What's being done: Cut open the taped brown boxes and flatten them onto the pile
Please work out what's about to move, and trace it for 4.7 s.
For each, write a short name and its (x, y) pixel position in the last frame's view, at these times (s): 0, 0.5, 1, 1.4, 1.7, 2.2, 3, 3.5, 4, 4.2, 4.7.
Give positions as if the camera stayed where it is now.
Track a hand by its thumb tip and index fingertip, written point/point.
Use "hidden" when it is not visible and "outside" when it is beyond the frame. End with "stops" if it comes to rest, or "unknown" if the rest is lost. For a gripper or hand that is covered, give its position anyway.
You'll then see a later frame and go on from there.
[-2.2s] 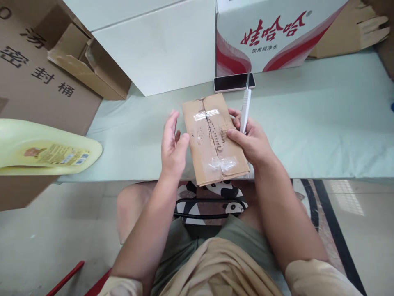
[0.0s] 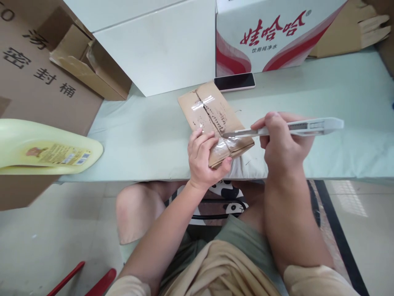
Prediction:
small taped brown cardboard box: (214, 123) (215, 123) (214, 123) (214, 123) (214, 123) (213, 123) (192, 116) (190, 110) (180, 111) stops
white utility knife: (286, 129) (290, 133) hidden hidden hidden hidden (273, 119) (228, 125) (212, 117) stops
left hand: (231, 158)/(220, 142) (231, 159)/(219, 142) (232, 159)/(219, 142) (232, 158)/(220, 142) (232, 158)/(220, 141) (232, 159)/(218, 138) (167, 130)/(162, 123) (168, 134)/(158, 124) (154, 134)/(156, 129) (152, 136)/(153, 121) (157, 143)/(152, 126)
right hand: (269, 108)/(256, 131) (260, 118)/(250, 139) (255, 122)/(249, 146) (255, 127)/(252, 151) (258, 132)/(264, 161) (261, 133)/(254, 157) (257, 110)/(259, 110) (231, 142)/(236, 126) (219, 141)/(214, 133) (212, 139)/(207, 120) (200, 141)/(206, 138)

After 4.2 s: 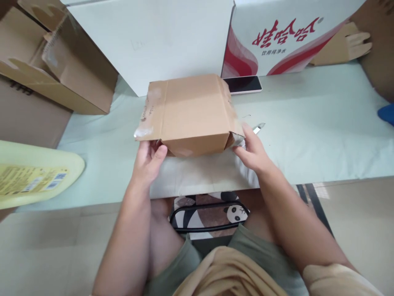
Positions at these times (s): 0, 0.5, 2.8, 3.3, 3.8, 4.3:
small taped brown cardboard box: (191, 115) (194, 117) (195, 177) (185, 171) (168, 149) (147, 124)
left hand: (164, 148)/(162, 129) (170, 156)/(159, 134) unknown
right hand: (232, 148)/(224, 126) (221, 151)/(225, 147) (224, 145)/(231, 147) (225, 139)/(221, 141) (235, 127)/(231, 136) (212, 147)/(217, 149)

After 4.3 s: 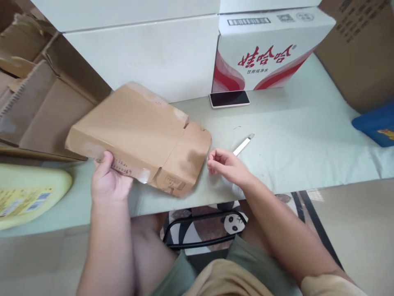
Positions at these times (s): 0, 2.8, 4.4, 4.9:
small taped brown cardboard box: (140, 138) (316, 70) stops
small taped brown cardboard box: hidden hidden (88, 156) (180, 140)
left hand: (113, 146)/(110, 145) (233, 281)/(227, 256) outside/(201, 283) outside/(291, 287)

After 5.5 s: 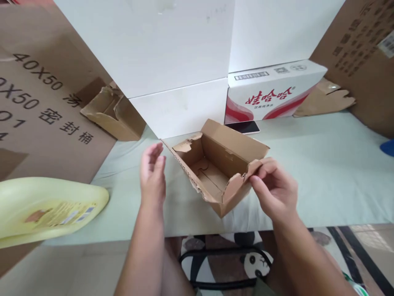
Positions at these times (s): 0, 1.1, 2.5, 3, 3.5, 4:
small taped brown cardboard box: (218, 166) (207, 172) (207, 154) (206, 174) (199, 186) (199, 187)
left hand: (160, 158)/(157, 148) (171, 167)/(177, 157) (178, 166)/(191, 177) (178, 164)/(179, 167) (175, 168)/(168, 154) (174, 167)/(168, 155)
right hand: (246, 175)/(257, 184) (239, 167)/(236, 166) (232, 183)/(218, 170) (229, 179)/(221, 176) (224, 189)/(215, 183) (237, 176)/(241, 177)

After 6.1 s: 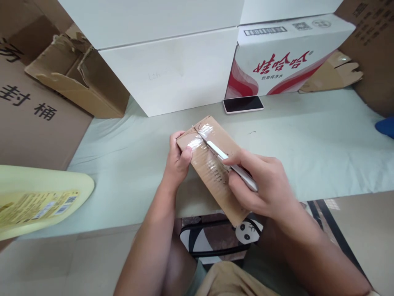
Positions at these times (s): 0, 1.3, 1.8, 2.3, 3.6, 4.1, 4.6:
small taped brown cardboard box: (214, 169) (166, 168) (201, 142) (219, 129) (208, 151) (205, 162) (199, 150)
white utility knife: (228, 162) (244, 148) stops
right hand: (234, 172)/(227, 171) (235, 162)/(217, 164) (246, 165)/(238, 132) (226, 166)/(224, 155) (254, 137)/(249, 139) (257, 136)/(250, 139) (255, 134)/(252, 140)

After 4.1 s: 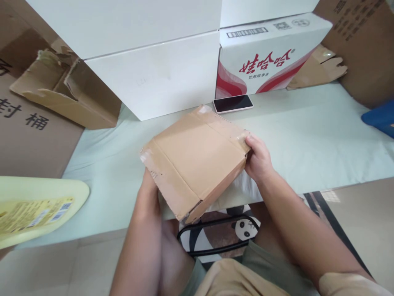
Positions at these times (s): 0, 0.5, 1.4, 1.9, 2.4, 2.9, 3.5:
small taped brown cardboard box: (195, 163) (188, 152) (181, 128) (187, 130) (225, 71) outside (331, 35)
right hand: (242, 135)/(237, 138) (241, 133)/(240, 138) (221, 152)/(222, 152) (225, 151)/(221, 149) (246, 131)/(240, 139) (341, 126)/(350, 140) (311, 103)/(315, 100)

